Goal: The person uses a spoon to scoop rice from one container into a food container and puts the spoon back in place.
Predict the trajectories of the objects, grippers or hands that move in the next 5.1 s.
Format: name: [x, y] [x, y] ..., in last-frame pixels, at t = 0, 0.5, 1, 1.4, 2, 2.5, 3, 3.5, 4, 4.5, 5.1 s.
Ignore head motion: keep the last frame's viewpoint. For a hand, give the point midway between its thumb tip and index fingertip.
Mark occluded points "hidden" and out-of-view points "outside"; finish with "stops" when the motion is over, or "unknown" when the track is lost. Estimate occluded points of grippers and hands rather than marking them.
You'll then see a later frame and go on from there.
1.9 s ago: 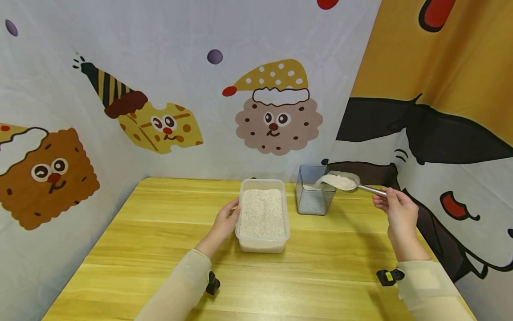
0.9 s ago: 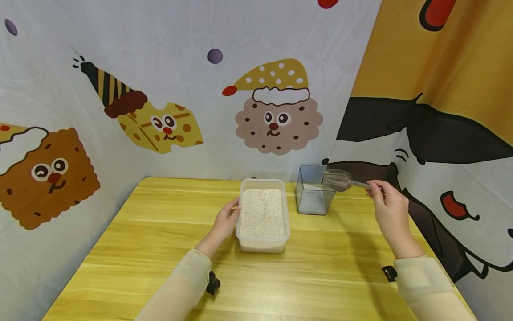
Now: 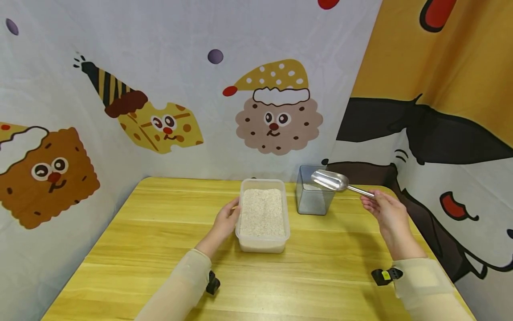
metal scoop: [336, 183] [326, 179] [304, 185] [288, 194] [276, 201] [277, 196] [276, 206] [277, 219] [275, 225] [271, 227] [268, 226]
right hand: [375, 191] [363, 190] [340, 191] [324, 196] [299, 202] [291, 203] [287, 207] [287, 210] [292, 213] [293, 217] [293, 217]

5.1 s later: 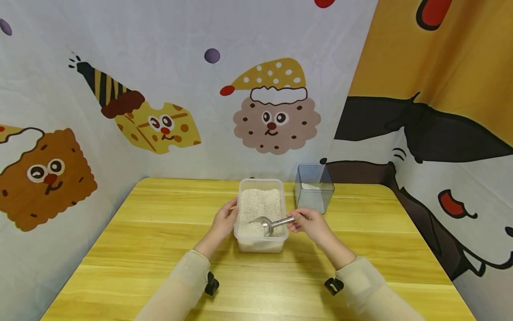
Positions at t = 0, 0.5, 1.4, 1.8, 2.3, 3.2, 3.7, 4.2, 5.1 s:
metal scoop: [266, 226] [265, 223] [273, 216] [277, 212] [286, 199] [319, 181] [333, 182] [343, 184] [345, 183]
right hand: [291, 216] [298, 213] [308, 212] [312, 209] [322, 198] [357, 188] [372, 191] [383, 192] [385, 179]

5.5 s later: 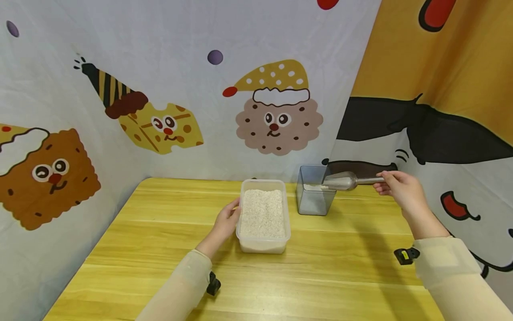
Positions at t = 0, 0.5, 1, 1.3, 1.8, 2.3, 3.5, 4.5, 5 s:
metal scoop: [346, 181] [345, 179] [340, 177] [334, 178] [317, 185] [289, 193] [272, 214] [268, 225] [270, 218]
right hand: [383, 173] [377, 170] [379, 175] [374, 181] [354, 191] [326, 196] [293, 210] [293, 215] [304, 210]

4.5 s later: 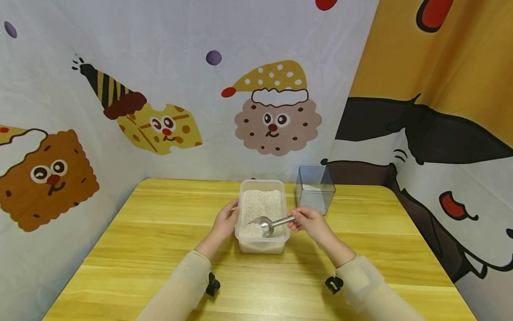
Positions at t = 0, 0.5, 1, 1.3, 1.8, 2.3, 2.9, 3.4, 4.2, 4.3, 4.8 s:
metal scoop: [267, 226] [269, 219] [273, 215] [277, 213] [284, 201] [304, 184] [331, 180] [347, 185] [350, 185] [350, 184] [346, 180]
right hand: [292, 215] [302, 211] [308, 211] [311, 209] [320, 201] [341, 187] [370, 186] [388, 191] [394, 182] [392, 180] [379, 175]

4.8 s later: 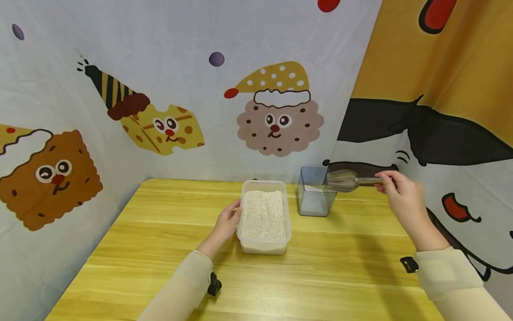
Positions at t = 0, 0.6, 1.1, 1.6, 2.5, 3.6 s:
metal scoop: [348, 181] [342, 181] [322, 189] [296, 196] [273, 202] [274, 220]
right hand: [381, 176] [381, 178] [361, 191] [332, 195] [286, 208] [294, 209]

